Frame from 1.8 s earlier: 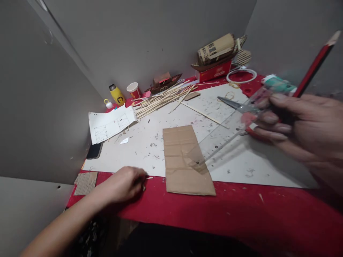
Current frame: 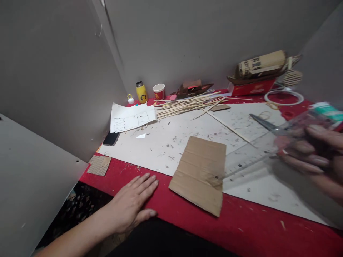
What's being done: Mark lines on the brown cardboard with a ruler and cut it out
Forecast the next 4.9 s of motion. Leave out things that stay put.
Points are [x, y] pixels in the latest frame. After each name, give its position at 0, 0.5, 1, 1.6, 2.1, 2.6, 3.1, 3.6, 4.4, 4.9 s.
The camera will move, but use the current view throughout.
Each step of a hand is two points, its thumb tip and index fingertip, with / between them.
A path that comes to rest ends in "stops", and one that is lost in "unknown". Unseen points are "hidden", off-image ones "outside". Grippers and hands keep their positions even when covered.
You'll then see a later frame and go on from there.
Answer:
clear plastic ruler: [265, 148] [268, 143] [273, 145] [276, 145] [274, 144] [268, 145] [266, 147] [265, 148] [257, 129] [228, 131]
red and black pencil: hidden outside outside outside outside outside outside outside outside [294, 130]
large brown cardboard piece: [200, 172] [200, 172] [200, 172] [200, 172] [200, 172] [200, 172] [200, 172] [200, 172] [195, 165] [195, 168]
left hand: [156, 213]/[159, 183] [157, 153]/[160, 151] [165, 154]/[165, 139] [152, 152]/[148, 152] [167, 138]/[167, 131] [146, 124]/[144, 120] [148, 136]/[147, 132] [118, 194]/[111, 198] [195, 184]/[198, 154] [188, 151]/[199, 138]
right hand: [287, 127]/[300, 136] [310, 117]/[313, 129] [325, 112]/[323, 125] [333, 113]/[331, 126] [336, 114]/[333, 127] [321, 113]/[326, 125] [315, 118]/[336, 128] [325, 119]/[335, 128] [323, 114]/[323, 122] [264, 129]/[263, 141]

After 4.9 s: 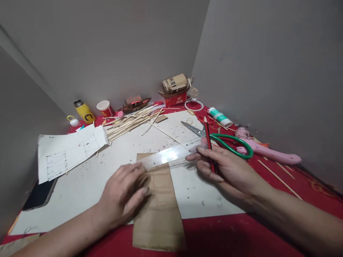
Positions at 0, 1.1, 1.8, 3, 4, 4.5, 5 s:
clear plastic ruler: [170, 154] [167, 154] [127, 149] [141, 161] [142, 164] [140, 170] [142, 163]
red and black pencil: [210, 145] [204, 138] [205, 148] [179, 149] [173, 151] [170, 152] [177, 148]
left hand: [143, 188]/[149, 171] [143, 157]/[144, 154] [147, 160]/[142, 160] [157, 202]/[155, 168] [157, 206]/[159, 167] [158, 208]/[157, 171] [154, 205]/[157, 168]
right hand: [193, 148]/[196, 157] [189, 147]/[196, 151] [185, 155]/[179, 162] [171, 154]/[172, 164] [171, 156]/[159, 147] [171, 158]/[156, 149] [172, 152]/[162, 147]

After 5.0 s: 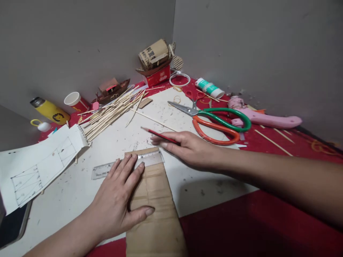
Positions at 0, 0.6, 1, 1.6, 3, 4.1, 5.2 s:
red and black pencil: [165, 138] [169, 114] [179, 124] [185, 124] [183, 120] [191, 118] [187, 122]
left hand: [149, 208]/[145, 165] [150, 206]/[152, 165] [160, 200]/[151, 163] [161, 208]/[151, 163] stops
right hand: [159, 144]/[147, 139] [172, 123]/[158, 116] [168, 127]/[163, 122] [172, 122]/[161, 124] [180, 113]/[165, 121] [172, 120]/[166, 124] [165, 128]/[165, 128]

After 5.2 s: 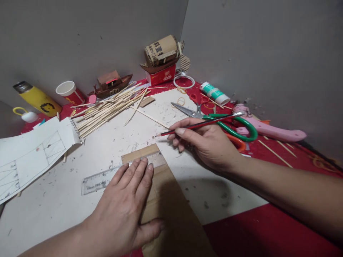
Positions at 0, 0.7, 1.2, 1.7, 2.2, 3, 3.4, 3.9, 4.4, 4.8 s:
red and black pencil: [197, 126] [197, 127] [197, 127] [198, 128] [198, 128] [200, 129] [195, 153] [186, 163] [190, 156] [193, 146]
left hand: [157, 220]/[153, 168] [159, 221]/[154, 168] [160, 221]/[153, 169] [162, 221]/[154, 169] [164, 222]/[154, 169] [159, 220]/[154, 170] [166, 238]/[153, 175] [166, 245]/[158, 177] [170, 246]/[158, 178] [162, 240]/[159, 176]
right hand: [171, 130]/[170, 130] [171, 132]/[170, 132] [170, 132]/[170, 132] [170, 133]/[170, 133] [170, 133]/[170, 135] [172, 129]/[163, 132] [166, 149]/[154, 144] [164, 161]/[150, 150] [166, 154]/[153, 144] [168, 142]/[157, 137]

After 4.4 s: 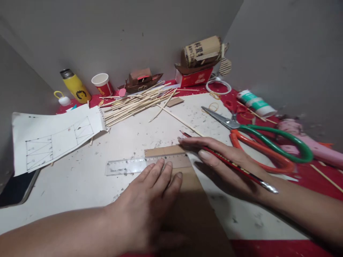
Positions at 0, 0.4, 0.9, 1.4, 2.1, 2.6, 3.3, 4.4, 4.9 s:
red and black pencil: [226, 161] [232, 151] [228, 149] [230, 153] [231, 151] [229, 151] [225, 148] [221, 146] [224, 147]
left hand: [187, 246]/[180, 177] [178, 239]/[181, 176] [167, 204]/[183, 173] [176, 235]/[180, 175] [176, 236]/[184, 177] [178, 238]/[182, 178] [175, 227]/[182, 177] [167, 192]/[185, 175] [172, 197]/[195, 180]
right hand: [196, 154]/[182, 142] [203, 142]/[187, 135] [206, 142]/[189, 134] [202, 145]/[186, 136] [203, 142]/[185, 136] [201, 143]/[185, 137] [200, 141]/[185, 135] [202, 141]/[185, 135] [204, 140]/[186, 136]

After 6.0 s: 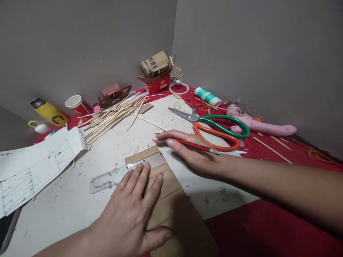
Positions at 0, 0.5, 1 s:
red and black pencil: [186, 143] [187, 145] [180, 154]
right hand: [165, 140]/[155, 139] [165, 144]/[155, 142] [162, 156]/[150, 147]

